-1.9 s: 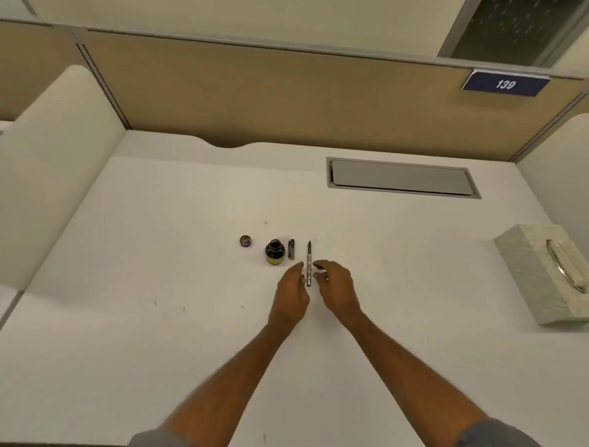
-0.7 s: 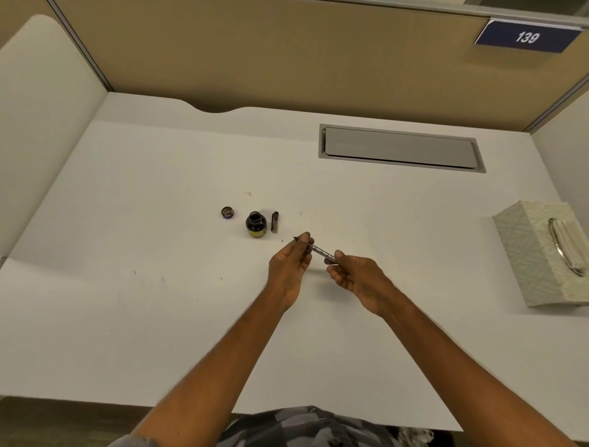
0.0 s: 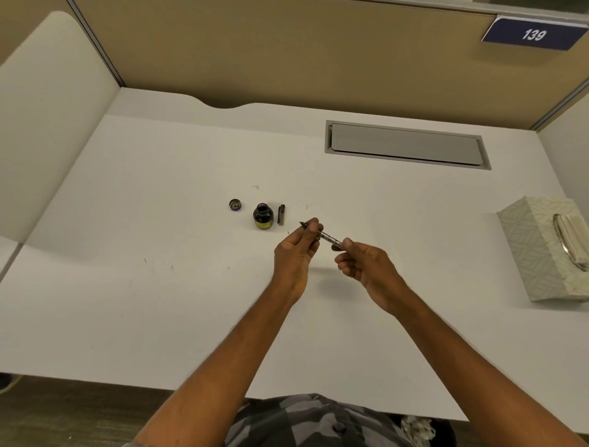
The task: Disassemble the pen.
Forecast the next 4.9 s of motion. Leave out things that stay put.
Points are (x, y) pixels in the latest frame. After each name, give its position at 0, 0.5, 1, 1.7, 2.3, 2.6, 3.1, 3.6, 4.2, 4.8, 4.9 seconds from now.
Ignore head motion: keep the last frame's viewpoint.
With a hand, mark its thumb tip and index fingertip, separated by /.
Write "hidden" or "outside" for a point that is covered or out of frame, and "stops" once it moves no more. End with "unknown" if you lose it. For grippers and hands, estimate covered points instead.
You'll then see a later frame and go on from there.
black pen nib section with red-tipped converter: (313, 229) (306, 232) (302, 234) (300, 236) (299, 237) (298, 238) (298, 238) stops
silver patterned pen barrel: (334, 241) (325, 246) (326, 242) (326, 242) (325, 242) (325, 243) (326, 244) (325, 247) stops
left hand: (316, 228)/(320, 223) (307, 230)/(314, 227) (307, 233)/(307, 228) (304, 236)/(303, 233) (302, 238)/(300, 234) (302, 238)/(300, 234) (301, 239)/(299, 235) stops
right hand: (345, 241)/(332, 249) (334, 252)/(325, 251) (340, 247)/(336, 240) (346, 245)/(347, 237) (345, 242)/(344, 237) (345, 243)/(345, 235) (345, 249)/(346, 240) (346, 243)/(344, 242) (339, 253)/(338, 245) (340, 241)/(337, 245) (339, 246)/(335, 250)

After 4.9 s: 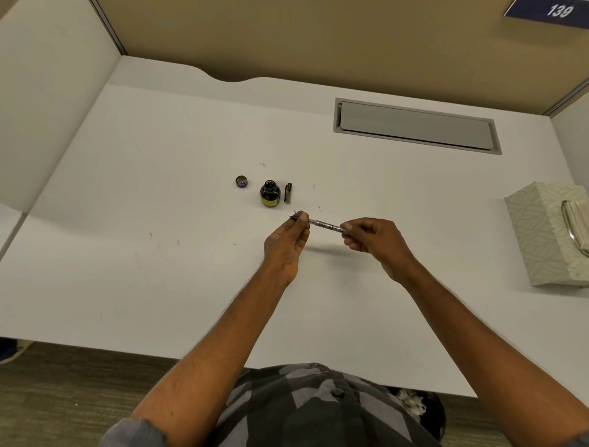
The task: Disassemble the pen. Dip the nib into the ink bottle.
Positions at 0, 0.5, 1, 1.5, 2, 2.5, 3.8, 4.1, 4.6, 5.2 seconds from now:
black pen nib section with red-tipped converter: (304, 219) (298, 220) (278, 216) (274, 210) (281, 212) (283, 173) (264, 177) stops
silver patterned pen barrel: (330, 227) (346, 226) (318, 205) (314, 199) (311, 202) stops
left hand: (306, 219)/(305, 215) (289, 219)/(287, 215) (269, 212)/(270, 214) (265, 205)/(265, 207) (271, 208)/(273, 211) (276, 188)/(262, 174) (269, 179)/(267, 176) (271, 180)/(268, 177) (271, 180)/(270, 180) (273, 181)/(272, 183)
right hand: (347, 225)/(343, 229) (357, 232)/(352, 225) (318, 218)/(322, 211) (310, 206)/(320, 201) (297, 216)/(300, 209) (298, 171)/(298, 171) (272, 163)/(271, 160) (271, 164)/(270, 165) (270, 164)/(272, 166) (264, 160)/(286, 171)

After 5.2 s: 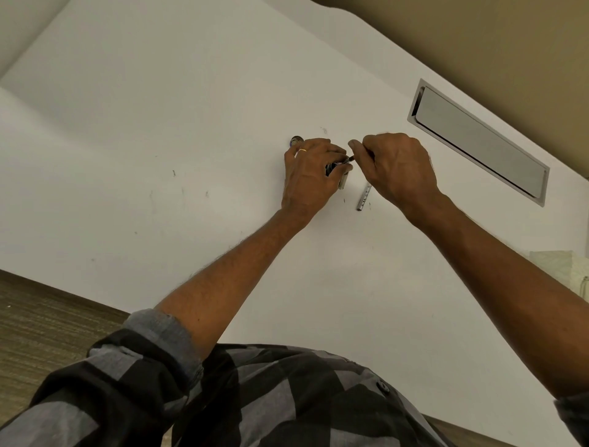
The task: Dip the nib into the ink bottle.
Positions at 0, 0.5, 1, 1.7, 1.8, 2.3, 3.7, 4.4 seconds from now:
right hand: (356, 141)/(377, 164) (361, 155)/(359, 154) (354, 142)/(374, 158) (357, 145)/(374, 158) (356, 142)/(379, 162) (359, 142)/(371, 152) (354, 145)/(376, 159) (361, 145)/(372, 152)

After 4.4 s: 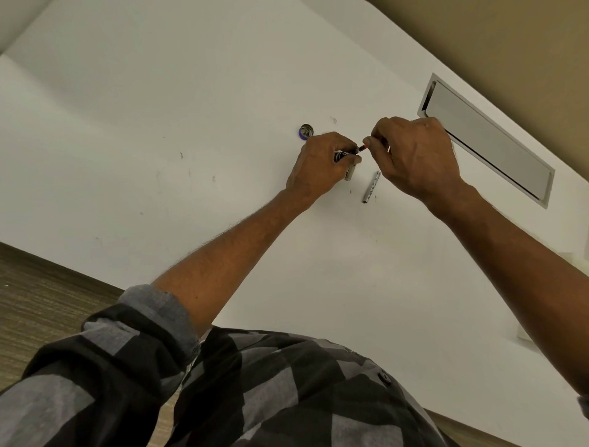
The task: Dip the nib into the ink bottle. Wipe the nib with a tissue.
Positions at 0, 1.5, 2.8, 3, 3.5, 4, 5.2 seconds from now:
black pen nib section with red-tipped converter: (352, 152) (367, 182) (476, 294) (503, 316) (530, 313) (525, 309) (540, 341)
left hand: (356, 156)/(352, 152) (367, 175)/(366, 178) (488, 293)/(477, 287) (517, 314)/(507, 309) (545, 312)/(532, 306) (541, 307)/(527, 300) (554, 344)/(542, 336)
right hand: (373, 134)/(383, 143) (384, 200)/(386, 206) (572, 347)/(568, 348) outside outside outside (580, 343)/(564, 322)

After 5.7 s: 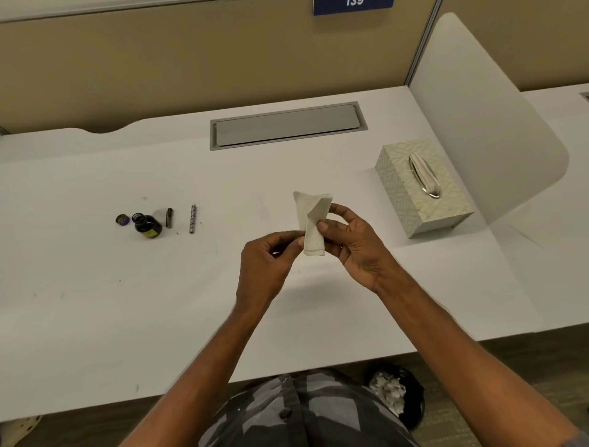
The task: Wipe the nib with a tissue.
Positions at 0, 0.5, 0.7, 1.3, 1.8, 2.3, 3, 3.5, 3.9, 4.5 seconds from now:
black pen nib section with red-tipped converter: (291, 244) (292, 235) (290, 235) (276, 229) (268, 223) (251, 222) (254, 224) (256, 221) (251, 227) (263, 230)
white tissue: (313, 222) (321, 213) (311, 210) (303, 226) (296, 226) (311, 220) (286, 231) (292, 231) (306, 227) (298, 238)
left hand: (302, 238)/(303, 232) (293, 232)/(293, 228) (293, 232)/(292, 229) (283, 224)/(279, 220) (277, 218)/(282, 218) (261, 218)/(265, 222) (261, 217)/(270, 224) (267, 219)/(274, 220) (261, 219)/(268, 228) (272, 225)/(279, 230)
right hand: (320, 225)/(320, 208) (323, 217)/(321, 206) (322, 214)/(312, 206) (303, 224)/(305, 207) (298, 223)/(301, 206) (310, 216)/(313, 204) (286, 225)/(291, 211) (293, 223)/(303, 204) (305, 220)/(313, 203) (298, 228)/(306, 206)

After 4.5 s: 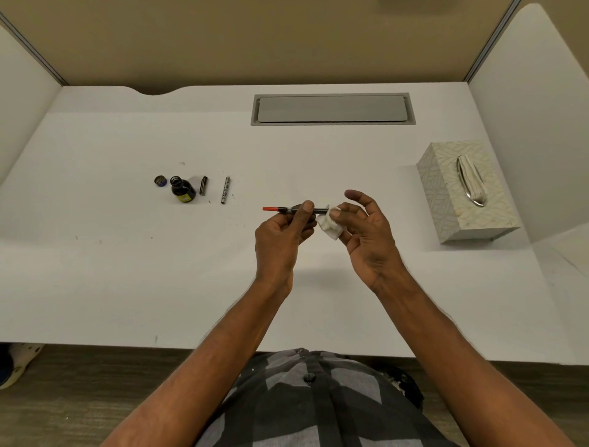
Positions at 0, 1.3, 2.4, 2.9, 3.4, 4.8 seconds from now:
black pen nib section with red-tipped converter: (297, 210) (296, 209) (290, 216) (289, 216) (279, 213) (290, 225)
white tissue: (330, 223) (340, 213) (322, 225) (322, 230) (319, 226) (269, 267)
left hand: (308, 206)/(313, 212) (307, 205)/(313, 213) (300, 207)/(304, 222) (300, 209)/(303, 221) (285, 204)/(296, 214) (281, 221)/(298, 231)
right hand: (332, 213)/(344, 193) (345, 206)/(353, 193) (324, 215)/(335, 203) (323, 217)/(332, 204) (324, 221)/(325, 209) (293, 211)/(287, 198)

